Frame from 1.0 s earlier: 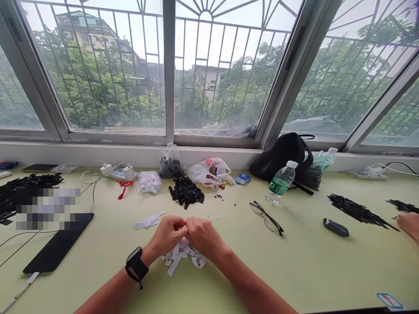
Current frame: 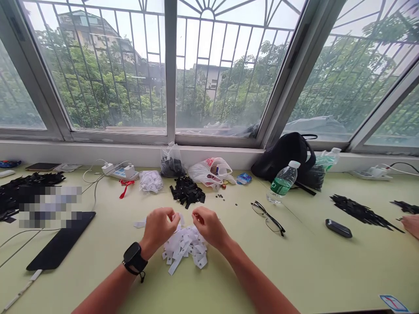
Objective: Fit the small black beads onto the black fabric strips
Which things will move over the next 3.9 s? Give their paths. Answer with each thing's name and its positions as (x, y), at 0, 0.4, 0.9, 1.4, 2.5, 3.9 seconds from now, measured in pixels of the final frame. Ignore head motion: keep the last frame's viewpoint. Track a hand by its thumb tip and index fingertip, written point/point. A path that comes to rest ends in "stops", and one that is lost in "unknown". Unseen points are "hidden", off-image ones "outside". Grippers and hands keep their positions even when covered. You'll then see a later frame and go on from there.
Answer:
white fabric strip: hidden hidden hidden (183, 220) (189, 214) (189, 223)
left hand: (177, 214)/(173, 224) (171, 224)/(173, 223) (176, 228)/(174, 228) (184, 221)/(180, 227) (190, 219)/(191, 214) (188, 223)/(191, 229)
right hand: (197, 216)/(195, 221) (214, 219)/(213, 221) (214, 216)/(214, 220) (208, 214)/(209, 217) (193, 211)/(191, 215) (193, 225)/(194, 230)

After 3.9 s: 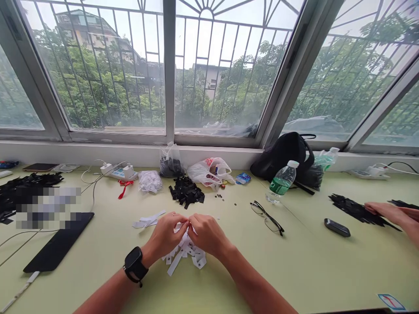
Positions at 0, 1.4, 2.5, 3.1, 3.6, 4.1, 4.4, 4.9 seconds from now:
white fabric strip: (188, 223) (184, 213) hidden hidden hidden hidden hidden hidden
white fabric strip: hidden hidden (183, 231) (182, 211) (179, 225) (182, 221) (189, 220) (191, 215)
left hand: (187, 223)/(190, 229) (184, 211)/(183, 224) (184, 230)/(179, 232) (183, 213)/(179, 221) (182, 211)/(181, 207) (181, 207)/(185, 206) (189, 219)/(188, 214) (191, 220)/(192, 225)
right hand: (192, 225)/(193, 230) (191, 214)/(189, 219) (213, 216)/(214, 219) (214, 217)/(215, 217) (214, 217)/(214, 217) (193, 215)/(192, 217) (187, 225)/(189, 221) (193, 215)/(195, 213)

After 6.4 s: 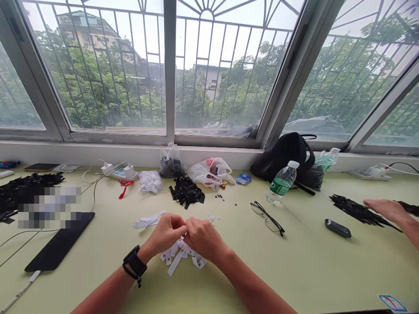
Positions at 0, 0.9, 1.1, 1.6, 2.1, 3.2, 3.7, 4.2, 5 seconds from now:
white fabric strip: (186, 227) (183, 210) (187, 212) hidden hidden hidden hidden hidden hidden
white fabric strip: hidden hidden hidden hidden (179, 226) (185, 213) (187, 220) (187, 224) (185, 227)
left hand: (186, 229)/(185, 236) (183, 211)/(182, 222) (187, 214)/(189, 224) (166, 217)/(168, 216) (178, 228)/(174, 229) (183, 214)/(184, 212) (190, 219)/(189, 229) (185, 223)/(184, 231) (184, 229)/(181, 237)
right hand: (188, 233)/(189, 234) (192, 215)/(190, 221) (189, 218)/(188, 225) (208, 217)/(209, 220) (214, 217)/(216, 219) (200, 217)/(199, 221) (193, 223)/(191, 226) (190, 225)/(192, 229) (187, 229)/(190, 232)

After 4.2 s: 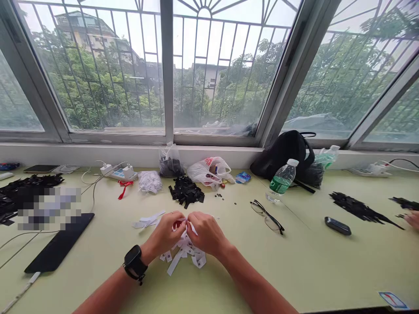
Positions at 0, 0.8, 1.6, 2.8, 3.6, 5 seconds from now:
white fabric strip: (187, 223) (184, 226) (180, 215) hidden hidden hidden
white fabric strip: hidden hidden hidden hidden (181, 216) (188, 225)
left hand: (185, 222)/(184, 231) (184, 229)/(181, 236) (183, 214)/(181, 227) (175, 224)/(173, 226) (181, 214)/(182, 217) (186, 224)/(186, 235)
right hand: (190, 224)/(191, 229) (187, 228)/(190, 232) (193, 215)/(191, 220) (211, 216)/(214, 219) (203, 213)/(203, 216) (191, 226)/(192, 230)

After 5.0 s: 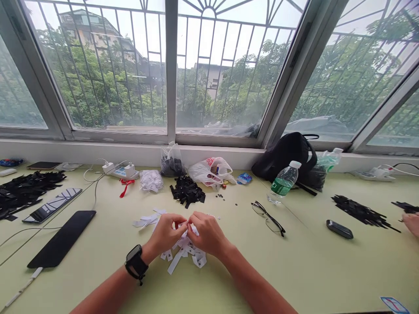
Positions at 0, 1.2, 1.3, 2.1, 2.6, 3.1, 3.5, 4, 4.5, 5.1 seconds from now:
white fabric strip: (189, 225) hidden hidden (182, 215) (187, 213) hidden hidden hidden hidden hidden
left hand: (187, 224)/(187, 235) (188, 229)/(184, 237) (188, 229)/(185, 237) (184, 213)/(182, 224) (185, 212)/(186, 224) (172, 223)/(175, 221) (176, 235)/(178, 234) (189, 229)/(182, 229) (190, 222)/(189, 227) (187, 222)/(185, 232)
right hand: (191, 226)/(193, 230) (188, 229)/(190, 233) (188, 229)/(190, 233) (193, 215)/(192, 221) (191, 218)/(190, 222) (211, 219)/(213, 219) (212, 215)/(214, 218) (205, 214)/(207, 217) (189, 221)/(190, 224) (190, 223)/(192, 228)

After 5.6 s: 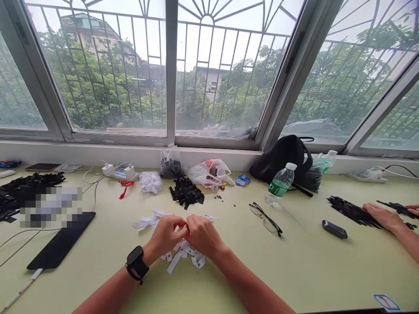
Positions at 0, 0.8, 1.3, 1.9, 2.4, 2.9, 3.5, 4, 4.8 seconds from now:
white fabric strip: (187, 226) (187, 222) (188, 219) (188, 212) (182, 214) hidden hidden hidden hidden
white fabric strip: hidden hidden hidden hidden hidden hidden (186, 226) (183, 215) (188, 217)
left hand: (185, 228)/(181, 237) (185, 229)/(180, 234) (187, 220)/(186, 228) (186, 215)/(186, 223) (179, 215)/(181, 216) (181, 235)/(187, 231) (185, 222)/(188, 227) (184, 213)/(186, 212) (184, 214)/(183, 210)
right hand: (187, 227)/(189, 230) (185, 228)/(188, 231) (191, 221)/(191, 227) (188, 213)/(188, 217) (203, 208)/(201, 209) (213, 201)/(213, 200) (211, 210)/(205, 201) (208, 217)/(195, 206) (206, 221)/(193, 211)

